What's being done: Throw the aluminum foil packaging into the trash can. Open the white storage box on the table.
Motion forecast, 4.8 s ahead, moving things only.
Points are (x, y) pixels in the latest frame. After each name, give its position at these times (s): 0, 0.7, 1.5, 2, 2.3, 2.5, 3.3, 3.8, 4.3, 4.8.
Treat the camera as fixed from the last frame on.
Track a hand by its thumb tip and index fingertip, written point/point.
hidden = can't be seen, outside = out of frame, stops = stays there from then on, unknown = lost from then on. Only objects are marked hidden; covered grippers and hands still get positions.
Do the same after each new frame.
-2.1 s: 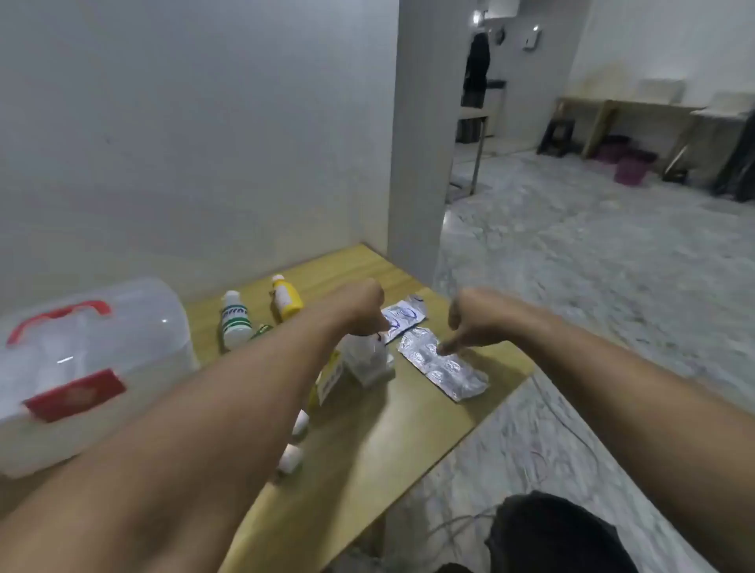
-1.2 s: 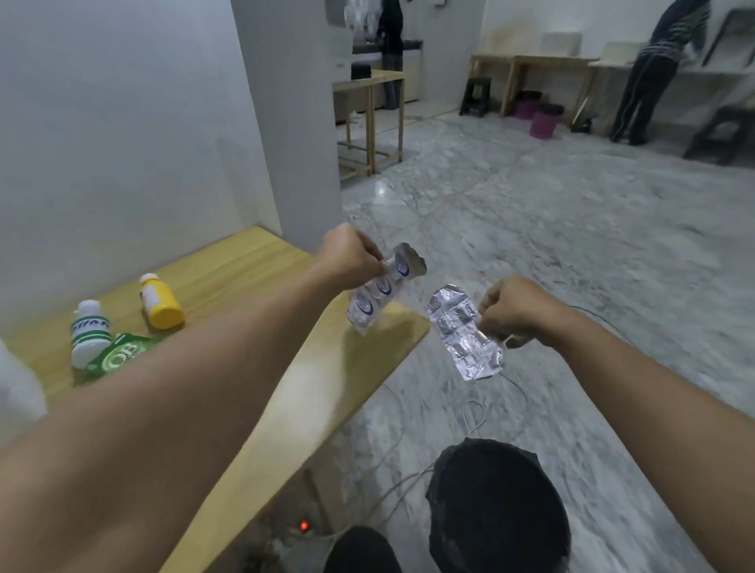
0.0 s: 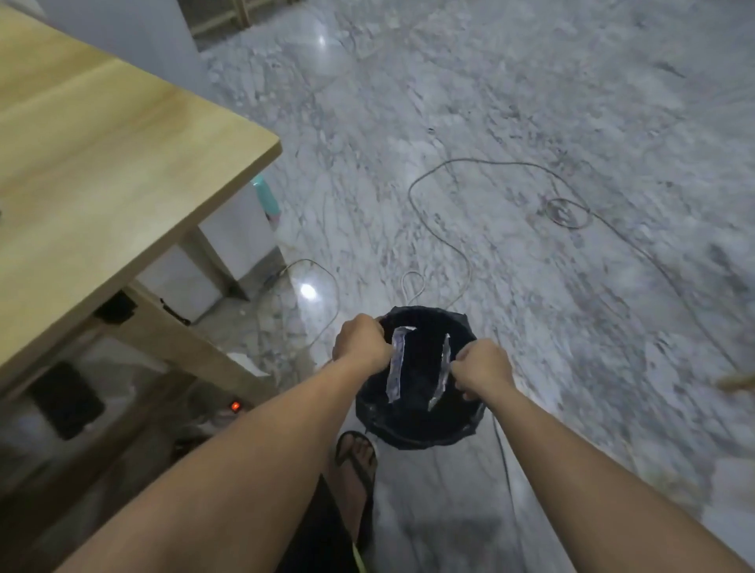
silver foil blister pack: (441, 371) (353, 461) hidden hidden hidden hidden hidden hidden hidden hidden
left hand: (388, 347)/(384, 353) (292, 162)/(279, 146) unknown
right hand: (462, 369)/(455, 376) (341, 168)/(347, 169) unknown

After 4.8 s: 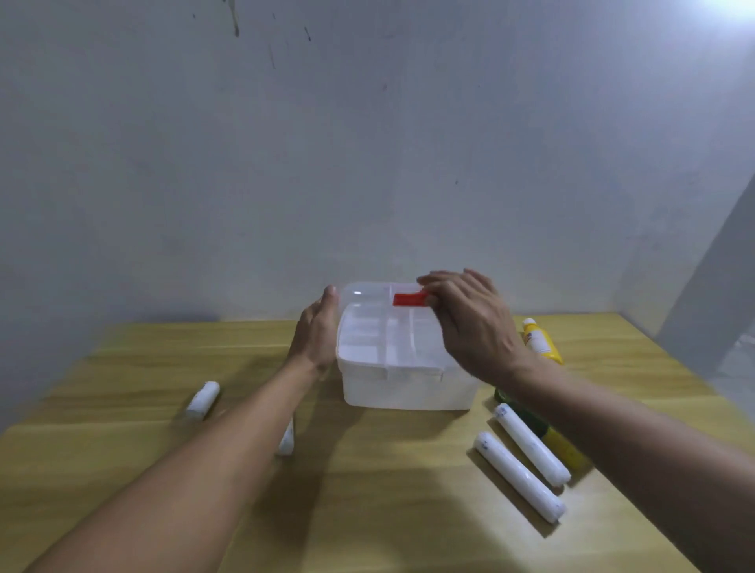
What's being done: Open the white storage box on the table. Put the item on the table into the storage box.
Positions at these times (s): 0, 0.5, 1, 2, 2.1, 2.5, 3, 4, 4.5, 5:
white storage box with red latch: (403, 348) (418, 343) (419, 346) stops
green and yellow carton: (550, 435) (550, 435) (550, 435) (550, 435) (556, 415) (549, 328) (463, 352) (446, 357) (447, 367) (447, 367)
left hand: (334, 284)/(358, 293) (348, 330)/(347, 304) (341, 329)/(343, 302) (387, 316)/(376, 331) (373, 316)/(375, 330) (358, 340)/(361, 306) (373, 331)/(363, 308) (373, 329)/(364, 307) (372, 330)/(364, 309) (376, 336)/(365, 315)
right hand: (432, 292)/(426, 293) (426, 194)/(422, 199) (442, 232)/(428, 214) (534, 393)/(540, 369) (535, 417)/(542, 377) (532, 319)/(536, 295) (450, 353)/(439, 326) (452, 376)/(446, 346) (453, 364)/(442, 336) (585, 399)/(602, 392)

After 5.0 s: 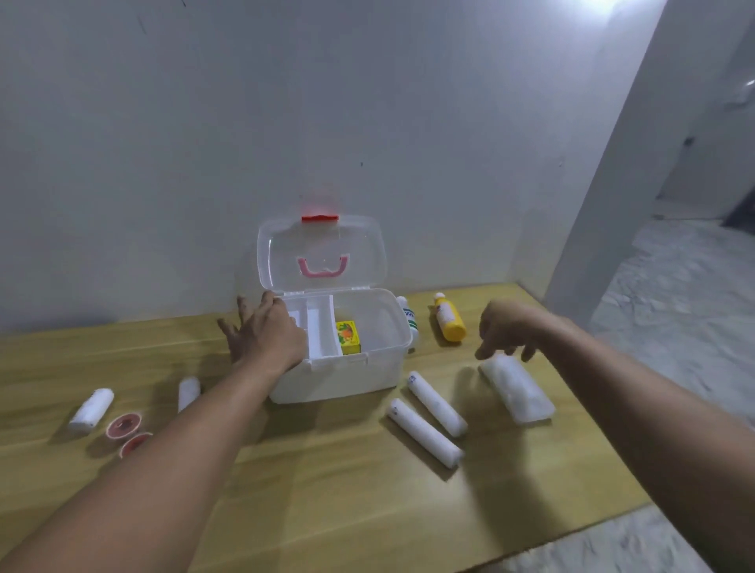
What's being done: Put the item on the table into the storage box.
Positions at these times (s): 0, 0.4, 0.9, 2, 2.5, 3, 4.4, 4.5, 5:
flat white plastic packet: (517, 388) (507, 364) (363, 310) (355, 327) (350, 325) stops
yellow bottle with white cap: (448, 319) (448, 319) (448, 319) (448, 319) (448, 319) (448, 319) (441, 286) (432, 272) (370, 320)
left hand: (287, 320)/(277, 301) (291, 325)/(279, 297) (289, 321)/(278, 293) (292, 327)/(320, 295) (291, 322)/(302, 284) (309, 313)/(301, 291) stops
right hand: (479, 358)/(493, 350) (481, 371)/(488, 328) (368, 284)/(386, 286) (384, 320)/(380, 321) (361, 333)/(359, 320) (413, 299)/(403, 302) (433, 290)/(440, 286) (425, 274)/(429, 266) (365, 312)/(372, 289)

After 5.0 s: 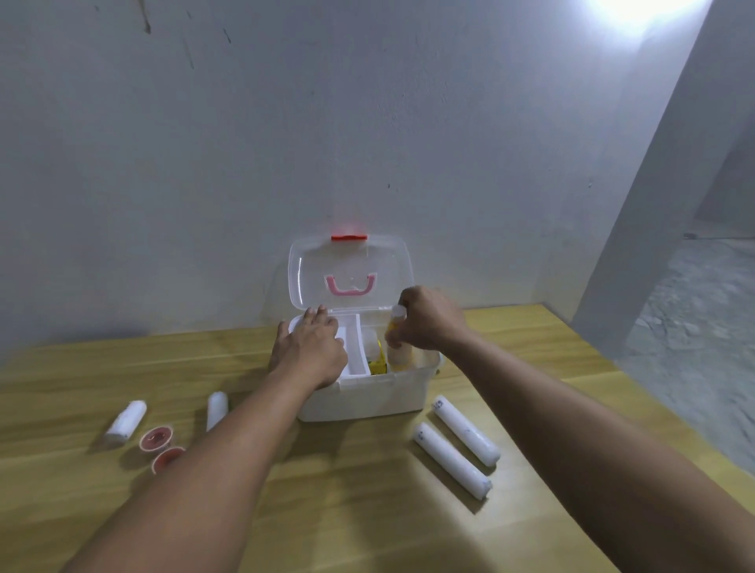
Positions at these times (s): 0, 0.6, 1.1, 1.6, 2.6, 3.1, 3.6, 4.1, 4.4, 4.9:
white bottle with green label: (434, 337) (434, 337) (446, 325) (429, 294) (410, 350) (407, 355) (407, 355) (407, 355) hidden hidden
pair of long white bandage rolls: (460, 447) (460, 447) (460, 447) (460, 447) (460, 447) (460, 447) (460, 462) (432, 341) (391, 318) (381, 344)
right hand: (391, 332)/(398, 309) (435, 311)/(437, 321) (436, 333)/(450, 330) (423, 307)/(430, 246) (414, 332)/(414, 314) (450, 428)/(448, 400) (425, 453)/(410, 435) (408, 322)/(401, 299) (388, 300)/(361, 277) (372, 338)/(361, 321)

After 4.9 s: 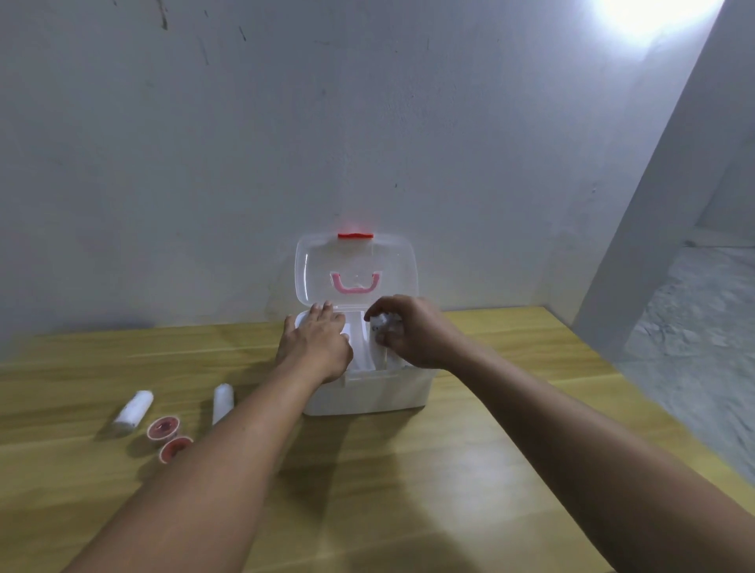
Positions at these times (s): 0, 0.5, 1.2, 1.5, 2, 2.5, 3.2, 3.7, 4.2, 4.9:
pair of long white bandage rolls: (386, 340) (387, 352) (386, 355) stops
pair of red tape rolls: (170, 438) (170, 438) (170, 438) (170, 438) (170, 438) (170, 438) (170, 438) (170, 438) (168, 448) (164, 460)
left hand: (341, 330)/(340, 306) (342, 329)/(339, 306) (341, 328)/(340, 305) (340, 327)/(339, 304) (338, 324)/(336, 305) (340, 326)/(336, 312) (310, 312)/(314, 315) (189, 371)/(188, 359) (246, 413)/(219, 428) (190, 383)/(187, 385)
right hand: (377, 334)/(367, 318) (386, 336)/(376, 320) (398, 347)/(383, 326) (415, 342)/(375, 326) (384, 354)/(382, 331) (380, 342)/(373, 336) (382, 328)/(370, 322) (400, 306)/(412, 300) (392, 323)/(408, 320) (396, 325)/(402, 317)

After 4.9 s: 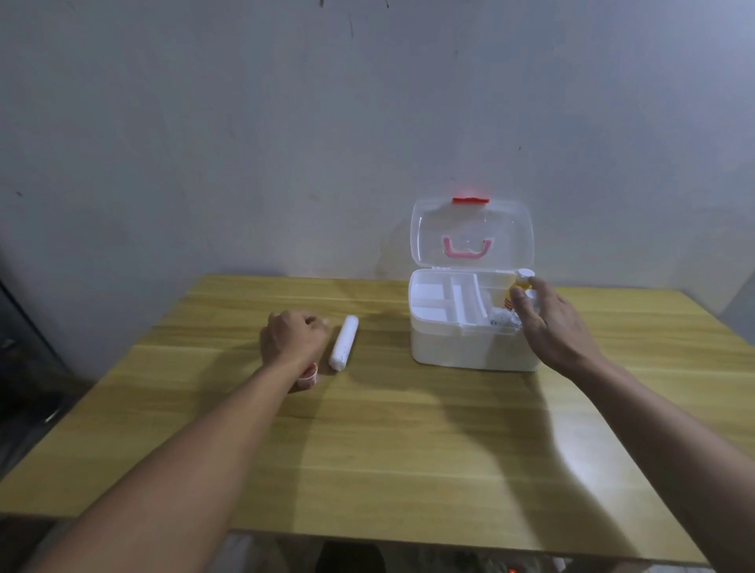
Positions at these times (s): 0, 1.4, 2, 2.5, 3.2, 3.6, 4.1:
pair of red tape rolls: (306, 377) (399, 277) (445, 291) (439, 307) (449, 306) (452, 308) hidden
left hand: (326, 319)/(321, 322) (410, 278)/(408, 268) (456, 301)/(460, 282) (438, 297)/(437, 290) (457, 303)/(446, 301) (446, 304)/(442, 311) (446, 303)/(446, 283)

